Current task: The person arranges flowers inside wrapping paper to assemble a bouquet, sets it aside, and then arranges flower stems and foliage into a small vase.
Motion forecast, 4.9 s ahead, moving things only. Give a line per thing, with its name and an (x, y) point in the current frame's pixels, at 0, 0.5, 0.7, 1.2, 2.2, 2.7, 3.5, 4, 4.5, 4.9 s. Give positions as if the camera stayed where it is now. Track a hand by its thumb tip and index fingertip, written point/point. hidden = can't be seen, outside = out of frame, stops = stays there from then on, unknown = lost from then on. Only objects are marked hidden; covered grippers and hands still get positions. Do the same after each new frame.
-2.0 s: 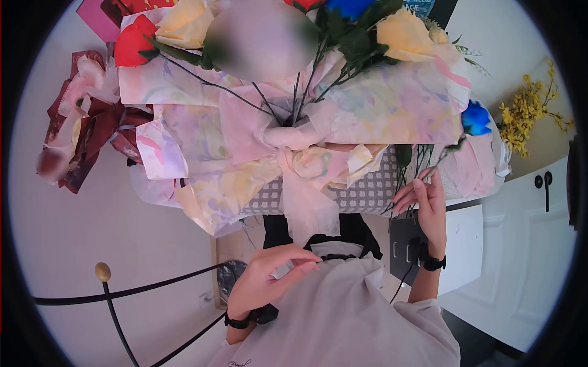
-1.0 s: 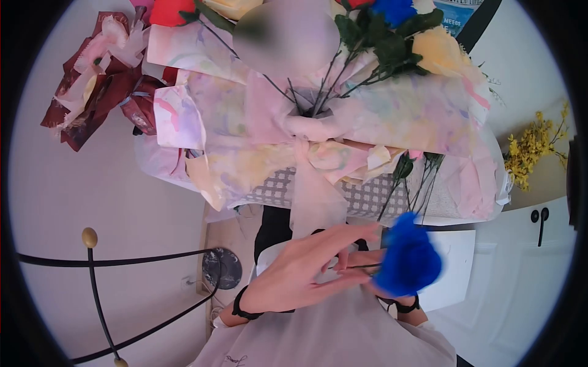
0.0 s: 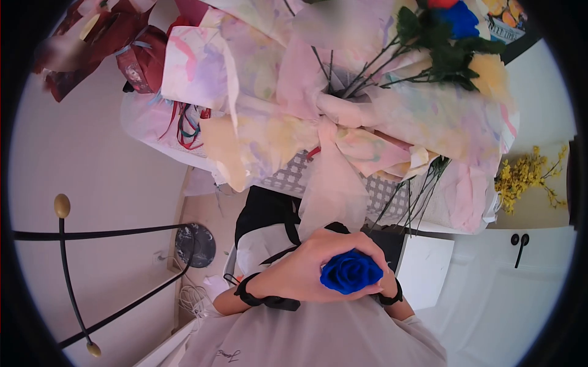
blue artificial rose: (352, 272) (436, 246) (457, 164) outside hidden hidden outside stops
cream artificial rose: hidden hidden hidden hidden hidden hidden (414, 252) (386, 267) (406, 273) (504, 175)
left hand: (373, 294)/(382, 264) (411, 313)/(429, 208) (392, 264)/(370, 152) (349, 223)/(326, 160) (339, 240)/(338, 216) (388, 285)/(414, 283) (414, 269)/(427, 222) (396, 282)/(416, 243) (404, 293)/(425, 227) (381, 290)/(380, 210)
right hand: (335, 275)/(330, 257) (373, 263)/(374, 248) (528, 190)/(521, 167) (376, 32)/(370, 50) (552, 239)/(565, 187) (426, 192)/(428, 183) (372, 264)/(383, 249) (356, 270)/(363, 256) (358, 285)/(360, 264) (532, 235)/(532, 218)

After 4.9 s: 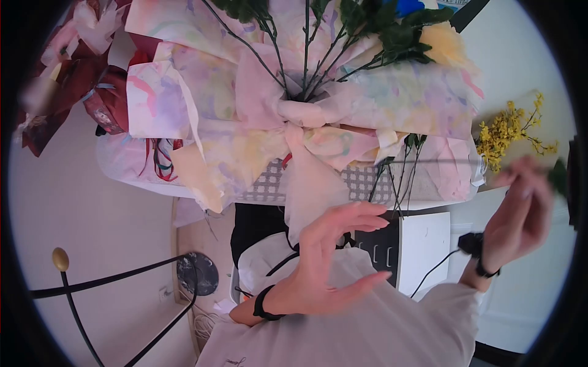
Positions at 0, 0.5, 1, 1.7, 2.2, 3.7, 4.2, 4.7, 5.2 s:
cream artificial rose: (477, 139) hidden outside outside outside outside outside hidden hidden
red artificial rose: hidden hidden hidden hidden hidden (517, 150) (428, 183) (380, 259) (372, 265)
pink artificial rose: hidden hidden hidden hidden hidden (532, 157) (461, 157) (404, 240) (403, 250)
left hand: (380, 278)/(355, 201) (352, 258)/(332, 213) (359, 250)/(349, 205) (360, 251)/(353, 208) (363, 250)/(358, 210) (387, 246)/(398, 236) (397, 234)/(404, 204) (374, 253)/(385, 235) (377, 268)/(387, 234)
right hand: (522, 187)/(516, 171) (403, 25)/(382, 16) (331, 77)/(325, 54) (324, 87)/(310, 62) (369, 103)/(358, 74) (466, 181)/(467, 178) (399, 239)/(404, 233) (355, 267)/(357, 247) (345, 269)/(344, 248)

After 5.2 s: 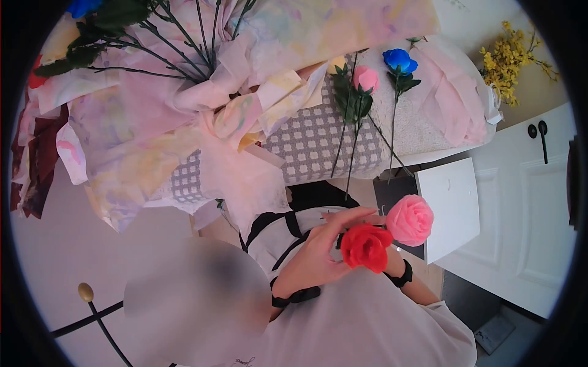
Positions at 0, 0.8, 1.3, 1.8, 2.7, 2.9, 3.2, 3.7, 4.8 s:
red artificial rose: (367, 248) (336, 244) (344, 247) (340, 255) (344, 228) (341, 225) (330, 223) (339, 222) (330, 223)
pink artificial rose: (410, 220) (426, 196) (402, 226) (406, 241) (515, 192) (514, 197) (517, 204) (511, 181) (505, 170)
left hand: (366, 256)/(371, 211) (347, 245)/(332, 211) (355, 255)/(341, 216) (355, 251)/(344, 227) (353, 224)/(347, 205) (352, 220)/(345, 202) (345, 213)/(334, 197) (349, 217)/(343, 198) (348, 222)/(338, 204)
right hand: (341, 253)/(336, 228) (341, 230)/(331, 221) (329, 245)/(325, 230) (324, 238)/(319, 222) (356, 223)/(358, 214) (361, 219)/(363, 217) (373, 209)/(380, 208) (363, 218)/(368, 212) (349, 218)/(354, 219)

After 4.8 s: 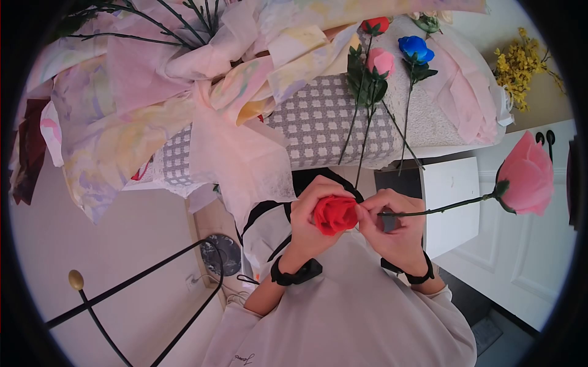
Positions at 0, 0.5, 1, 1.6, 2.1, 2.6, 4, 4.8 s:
red artificial rose: (335, 215) (338, 216) (337, 227) (290, 320) (295, 303) (316, 277) (106, 96) outside
pink artificial rose: (526, 175) (536, 187) (532, 218) hidden hidden hidden hidden hidden
left hand: (354, 215)/(346, 194) (363, 215)/(351, 194) (367, 233)/(356, 205) (334, 342)/(320, 315) (309, 330)/(302, 267) (310, 309)/(296, 212) (136, 146)/(99, 71) outside/(140, 361)
right hand: (357, 211)/(363, 212) (384, 207)/(386, 197) (434, 177)/(418, 168) unknown

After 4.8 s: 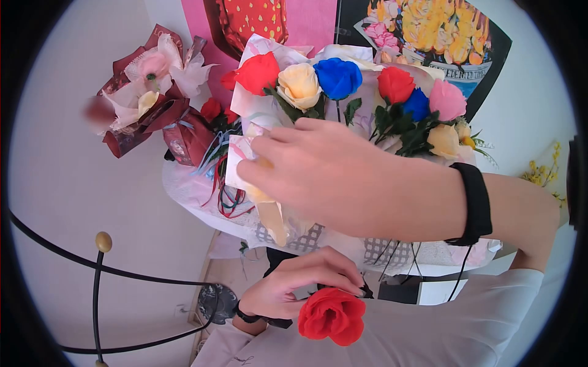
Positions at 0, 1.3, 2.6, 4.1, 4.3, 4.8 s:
cream artificial rose: (257, 179) (381, 86) stops
red artificial rose: (332, 316) (256, 52) (301, 99) (340, 78) (332, 88) (329, 100)
left hand: (337, 316)/(356, 288) (297, 84)/(283, 69) (328, 126)/(313, 85) (327, 117)/(323, 45) (322, 137)/(316, 71) (295, 212)/(293, 176)
right hand: (304, 185)/(263, 167) (387, 103)/(393, 77) (387, 102)/(394, 76) (362, 107)/(364, 80) (350, 110)/(356, 84) (337, 130)/(317, 88)

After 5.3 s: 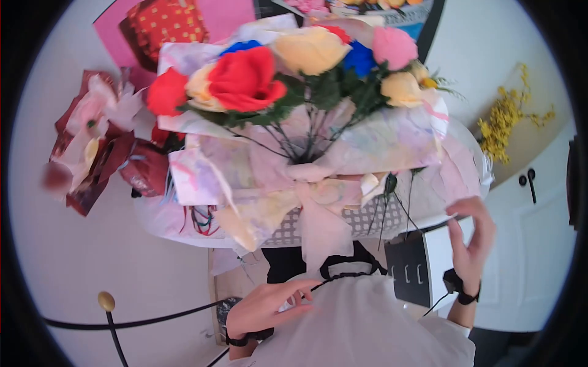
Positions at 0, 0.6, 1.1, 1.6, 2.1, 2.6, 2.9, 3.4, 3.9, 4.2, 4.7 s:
red artificial rose: hidden hidden hidden (443, 137) (459, 220) (379, 247) (368, 263) (261, 300) hidden hidden outside
left hand: (310, 308)/(318, 284) (290, 288)/(296, 278) (290, 277)/(295, 267) (299, 282)/(303, 273) (303, 279)/(312, 262) (354, 279)/(361, 217) (369, 280)/(380, 210) (285, 291)/(252, 230) unknown
right hand: (452, 221)/(458, 215) (383, 206)/(392, 211) (400, 194)/(401, 200) (398, 208)/(403, 212) (378, 242)/(375, 240) (362, 267)/(358, 260) (355, 269)/(344, 256) (347, 269)/(346, 259) (347, 269)/(345, 265) stops

